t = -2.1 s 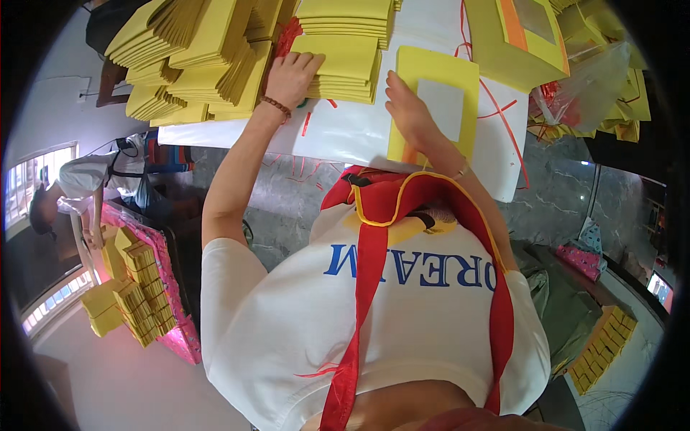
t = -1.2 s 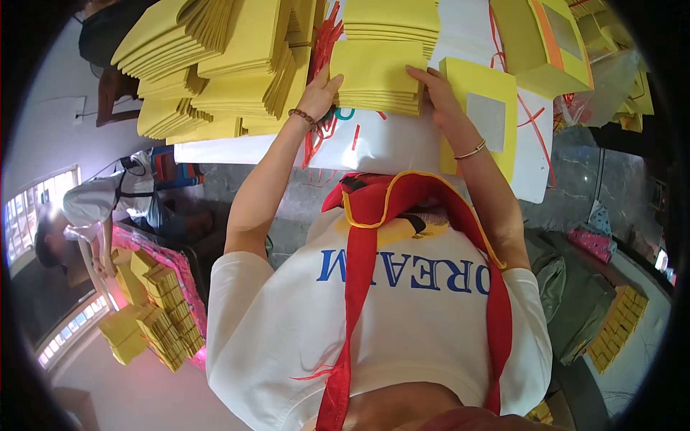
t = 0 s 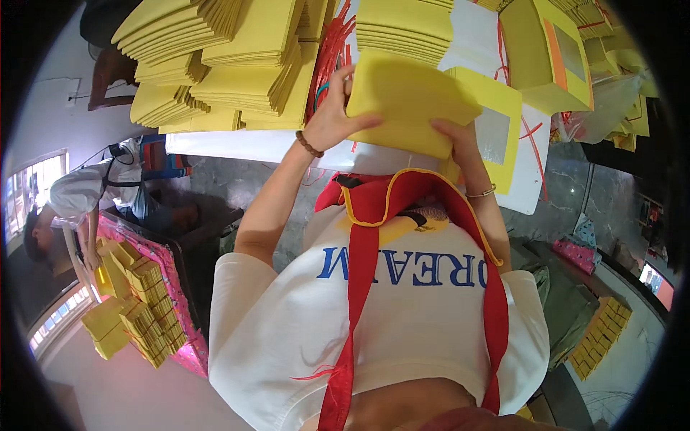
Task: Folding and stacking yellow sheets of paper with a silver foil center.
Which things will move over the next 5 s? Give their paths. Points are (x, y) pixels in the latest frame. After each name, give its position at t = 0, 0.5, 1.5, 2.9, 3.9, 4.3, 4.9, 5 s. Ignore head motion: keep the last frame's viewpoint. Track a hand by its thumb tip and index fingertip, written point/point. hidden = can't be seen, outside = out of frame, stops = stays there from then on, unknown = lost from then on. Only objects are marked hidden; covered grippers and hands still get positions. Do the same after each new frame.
stack of folded yellow paper: (410, 103) (425, 83) (411, 90) (412, 90) (394, 73) (389, 72) (386, 77) (390, 71)
left hand: (381, 116)/(357, 63) (386, 80)/(382, 45) (390, 80)/(374, 58) (384, 112)/(346, 63) (363, 53)/(367, 66) (355, 57)/(355, 56) (354, 60)/(349, 52) (360, 61)/(354, 50)
right hand: (433, 119)/(435, 94) (451, 99)/(423, 89) (436, 103)/(408, 98) (439, 105)/(440, 84) (429, 71)/(422, 69) (420, 71)/(418, 61) stops

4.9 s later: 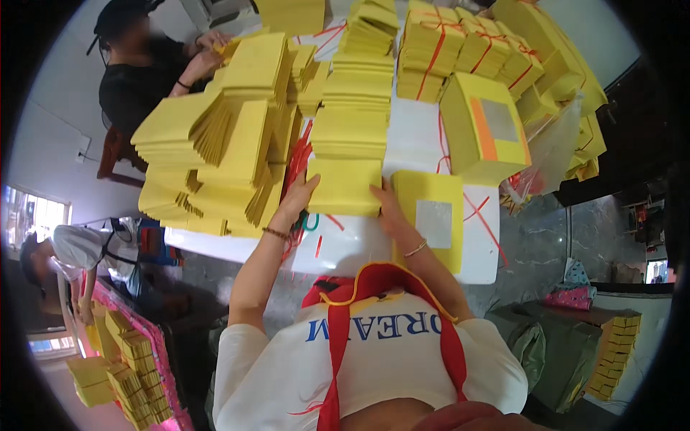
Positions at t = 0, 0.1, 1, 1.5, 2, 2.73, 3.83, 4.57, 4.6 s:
left hand: (316, 175)/(313, 166) (321, 175)/(318, 164) (328, 183)/(316, 159) (358, 228)/(360, 210) (399, 238)/(391, 220) (352, 198)/(359, 179) (351, 204)/(370, 193) (345, 199)/(360, 193) (345, 200)/(359, 194)
right hand: (370, 185)/(371, 173) (371, 182)/(371, 169) (373, 188)/(378, 171) (472, 210)/(474, 198) (462, 222)/(456, 211) stops

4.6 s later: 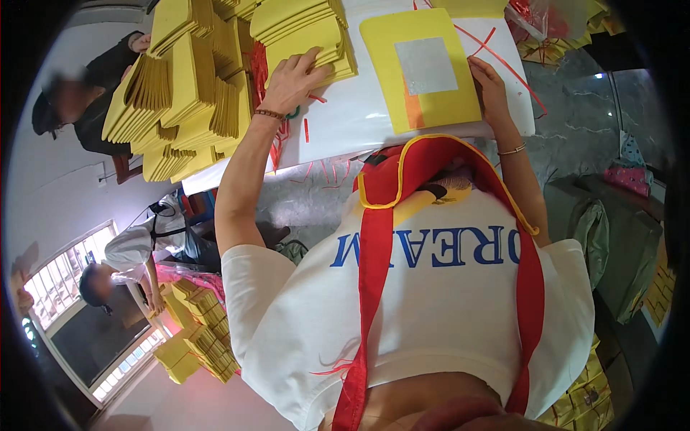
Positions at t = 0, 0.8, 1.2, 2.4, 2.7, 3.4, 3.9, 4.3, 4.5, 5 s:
stack of yellow sheets with silver foil: (423, 69) (423, 69) (423, 69) (423, 69) (421, 67) (425, 64) (438, 75) (428, 91) (431, 101) (435, 88)
left hand: (317, 78)/(328, 66) (317, 78)/(338, 69) (327, 82)/(337, 68) (386, 114)/(379, 86) (395, 100)/(365, 84) (412, 77)/(382, 62) (420, 100)/(424, 54) (390, 148)/(347, 72) (398, 134)/(356, 86) (395, 117)/(376, 81)

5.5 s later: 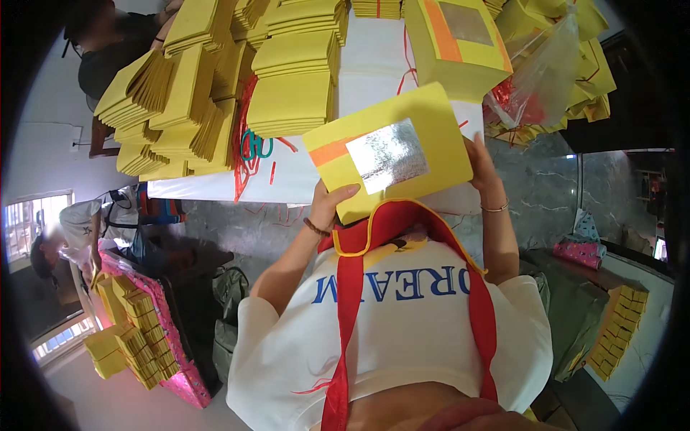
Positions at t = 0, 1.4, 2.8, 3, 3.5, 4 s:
stack of yellow sheets with silver foil: (388, 153) (388, 141) (391, 139) (395, 139) (391, 142) (391, 143)
left hand: (355, 190)/(353, 167) (361, 153)/(357, 142) (363, 155)/(344, 129) (368, 155)/(347, 129) (349, 161)/(336, 140) (373, 197)/(367, 165)
right hand: (476, 130)/(442, 125) (443, 129)/(443, 118) (412, 155)/(428, 133) (417, 155)/(431, 134) (440, 163)/(447, 148) (431, 174)/(434, 156)

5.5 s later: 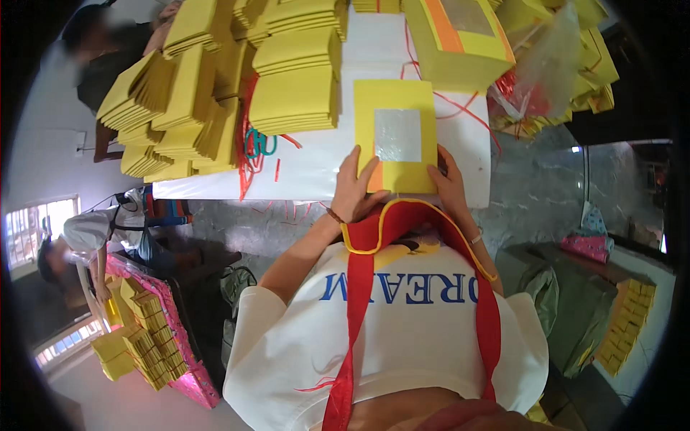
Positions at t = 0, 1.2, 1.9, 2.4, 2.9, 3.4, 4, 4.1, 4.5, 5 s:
left hand: (385, 190)/(375, 156) (379, 193)/(375, 158) (377, 192)/(376, 158) (371, 194)/(376, 175) (368, 179)/(366, 175) (366, 176)/(366, 173) (364, 166)/(364, 165) (364, 166)/(365, 164) (367, 169)/(367, 161) (354, 167)/(370, 154)
right hand: (429, 167)/(434, 146) (429, 165)/(433, 143) (419, 178)/(420, 160) (421, 175)/(421, 158) (443, 162)/(424, 163) (445, 159)/(425, 161) (424, 176)/(424, 162) (425, 175)/(425, 161) (426, 174)/(426, 162) (430, 176)/(427, 164)

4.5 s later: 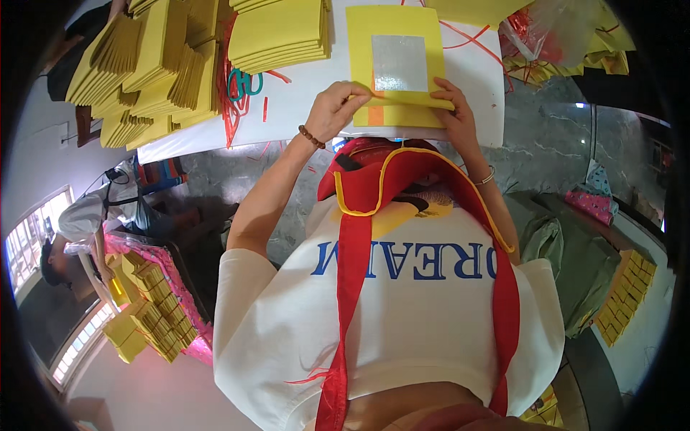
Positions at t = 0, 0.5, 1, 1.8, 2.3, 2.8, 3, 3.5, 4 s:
thin bunch of yellow foil sheets: (398, 62) (398, 63) (398, 57) (397, 61) (393, 58) (395, 57) (394, 57) (393, 51) (395, 45)
left hand: (366, 102)/(365, 93) (351, 101)/(368, 86) (366, 85)/(364, 77) (360, 75)/(354, 83) (362, 73)/(352, 76) (362, 69)/(346, 62) (361, 67)/(346, 61) (416, 94)/(416, 60) (406, 103)/(413, 72)
right hand: (433, 108)/(432, 95) (437, 111)/(434, 97) (435, 95)/(436, 80) (434, 85)/(435, 71) (425, 87)/(430, 70) (426, 84)/(434, 68) (426, 82)/(435, 67) (425, 83)/(434, 67) (391, 86)/(394, 60)

